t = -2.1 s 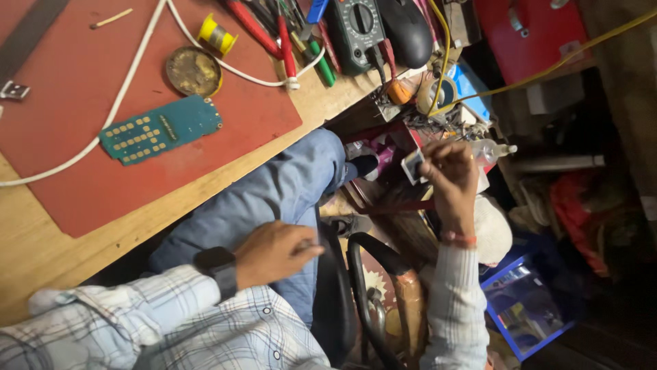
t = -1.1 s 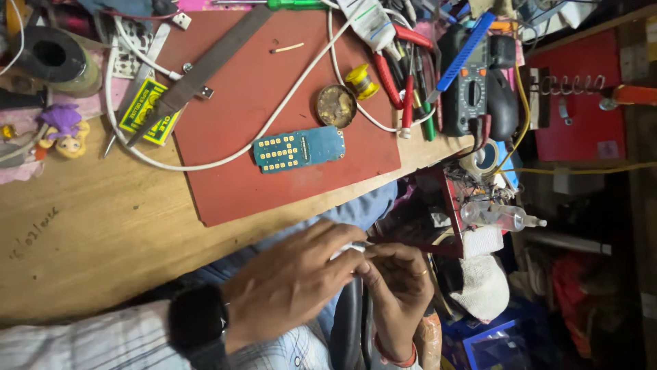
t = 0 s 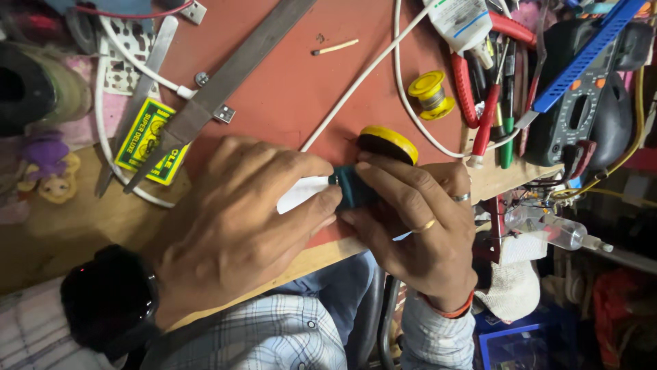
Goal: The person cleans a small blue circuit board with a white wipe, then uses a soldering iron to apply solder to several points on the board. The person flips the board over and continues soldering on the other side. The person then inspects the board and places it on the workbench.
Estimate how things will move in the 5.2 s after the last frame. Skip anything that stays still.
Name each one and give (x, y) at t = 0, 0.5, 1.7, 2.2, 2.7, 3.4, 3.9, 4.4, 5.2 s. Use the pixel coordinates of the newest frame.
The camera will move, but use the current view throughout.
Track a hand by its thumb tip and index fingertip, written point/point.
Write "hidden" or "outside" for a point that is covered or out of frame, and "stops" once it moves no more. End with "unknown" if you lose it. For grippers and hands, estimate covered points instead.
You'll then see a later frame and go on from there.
small blue circuit board: (354, 188) (351, 188) (354, 174) (353, 168) (348, 165) (349, 168) (350, 168) (351, 168) (353, 174)
small white display panel with orange ribbon: (303, 193) (306, 191) (309, 191) (313, 182) (312, 178) (312, 181) (309, 182) stops
round yellow flux tin: (388, 147) (393, 122) stops
left hand: (310, 223)/(332, 192) (317, 225)/(332, 193) (324, 225)/(328, 194) (320, 218)/(322, 190) (311, 217)/(320, 188) (314, 220)/(323, 189) (323, 215)/(327, 188) (313, 219)/(325, 191) (318, 220)/(326, 195)
right hand: (346, 215)/(369, 168) (342, 220)/(370, 183) (342, 218)/(345, 193) (347, 215)/(349, 188) (351, 215)/(357, 186) (355, 218)/(361, 187) (338, 215)/(347, 187) (341, 206)/(343, 190) (344, 218)/(346, 205)

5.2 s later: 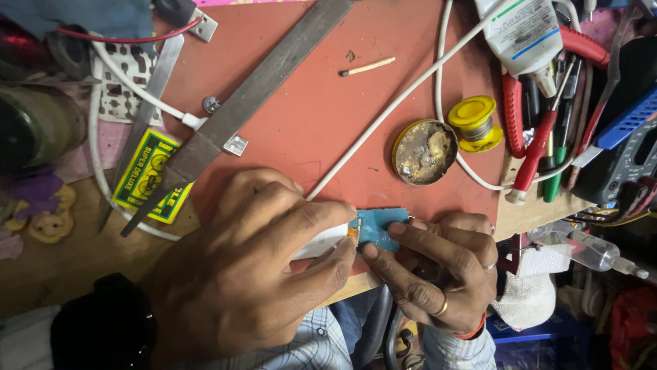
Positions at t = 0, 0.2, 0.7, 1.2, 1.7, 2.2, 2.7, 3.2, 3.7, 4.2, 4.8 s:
small white display panel with orange ribbon: (322, 243) (323, 243) (322, 244) (310, 234) (313, 239) (317, 243) stops
left hand: (333, 286)/(345, 256) (336, 289)/(345, 260) (340, 289)/(348, 253) (343, 275)/(360, 228) (354, 285)/(361, 231) (346, 283)/(359, 241) (354, 288)/(356, 251) (349, 292)/(351, 248) (344, 285)/(351, 245) (347, 277)/(352, 244) (340, 274)/(353, 245)
right hand: (363, 262)/(365, 254) (363, 271)/(366, 254) (355, 273)/(366, 253) (356, 283)/(361, 255) (357, 289)/(367, 254) (358, 289)/(368, 255) (351, 279)/(367, 261) (349, 279)/(361, 256) (351, 281)/(363, 258) (350, 267)/(362, 261) (349, 262)/(359, 259)

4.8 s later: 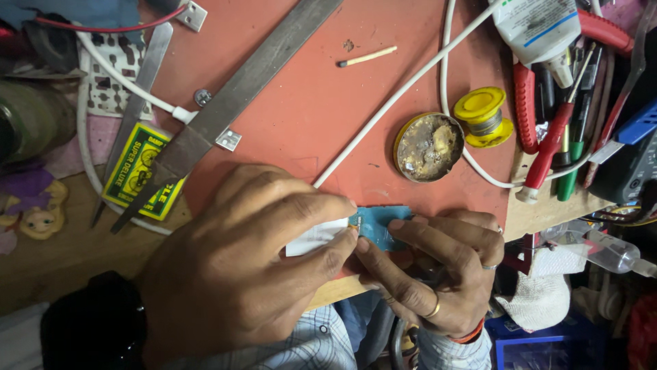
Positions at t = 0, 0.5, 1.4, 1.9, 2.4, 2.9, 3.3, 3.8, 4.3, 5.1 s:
small blue circuit board: (376, 226) (376, 226) (376, 226) (377, 226) (377, 225) (376, 226) (377, 226) (379, 233) (379, 238) (374, 242)
left hand: (337, 267)/(349, 238) (342, 263)/(349, 234) (339, 269)/(348, 239) (342, 267)/(350, 241) (343, 270)/(348, 238) (350, 284)/(348, 241) (342, 276)/(348, 238) (329, 272)/(347, 241) (322, 281)/(341, 246) (318, 285)/(340, 250)
right hand: (350, 256)/(359, 254) (347, 252)/(360, 252) (362, 240)/(371, 255) (363, 239)/(377, 259) (360, 237)/(375, 258) (360, 252)/(360, 258) (354, 255)/(359, 253) unknown

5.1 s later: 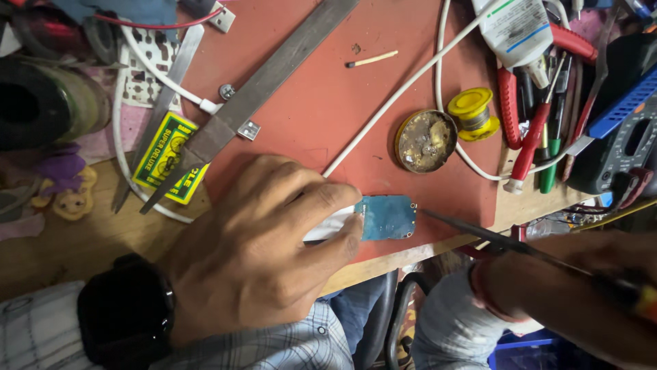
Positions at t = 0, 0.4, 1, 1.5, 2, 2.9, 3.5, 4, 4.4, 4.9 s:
left hand: (334, 259)/(354, 226) (327, 271)/(353, 223) (325, 282)/(352, 225) (331, 274)/(357, 224) (328, 275)/(354, 226) (330, 277)/(354, 229) (330, 280)/(352, 227) (330, 278)/(354, 228) (324, 284)/(351, 231) (326, 269)/(353, 237)

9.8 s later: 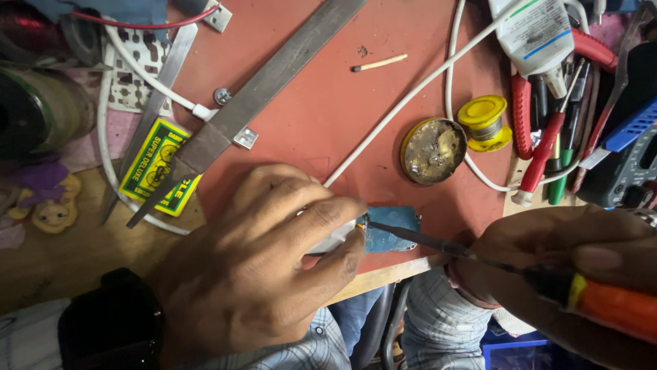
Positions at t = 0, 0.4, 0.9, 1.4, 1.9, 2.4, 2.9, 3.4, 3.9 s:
small blue circuit board: (388, 228) (390, 229) (389, 228) (389, 228) (393, 234) (384, 252) (420, 187) (414, 163) (420, 169)
small white display panel with orange ribbon: (331, 238) (333, 239) (332, 239) (333, 239) (327, 239) (336, 224) (347, 208) (336, 205) (336, 204)
orange-handled soldering iron: hidden (554, 284) (537, 285) (578, 281) (614, 250) outside (570, 320) (522, 320) (498, 324)
left hand: (327, 286)/(357, 241) (333, 278)/(355, 242) (335, 282)/(352, 243) (337, 284)/(352, 243) (350, 263)/(371, 225) (352, 254)/(375, 216) (385, 204)/(394, 169) (386, 187)/(394, 148) (381, 192)/(410, 153)

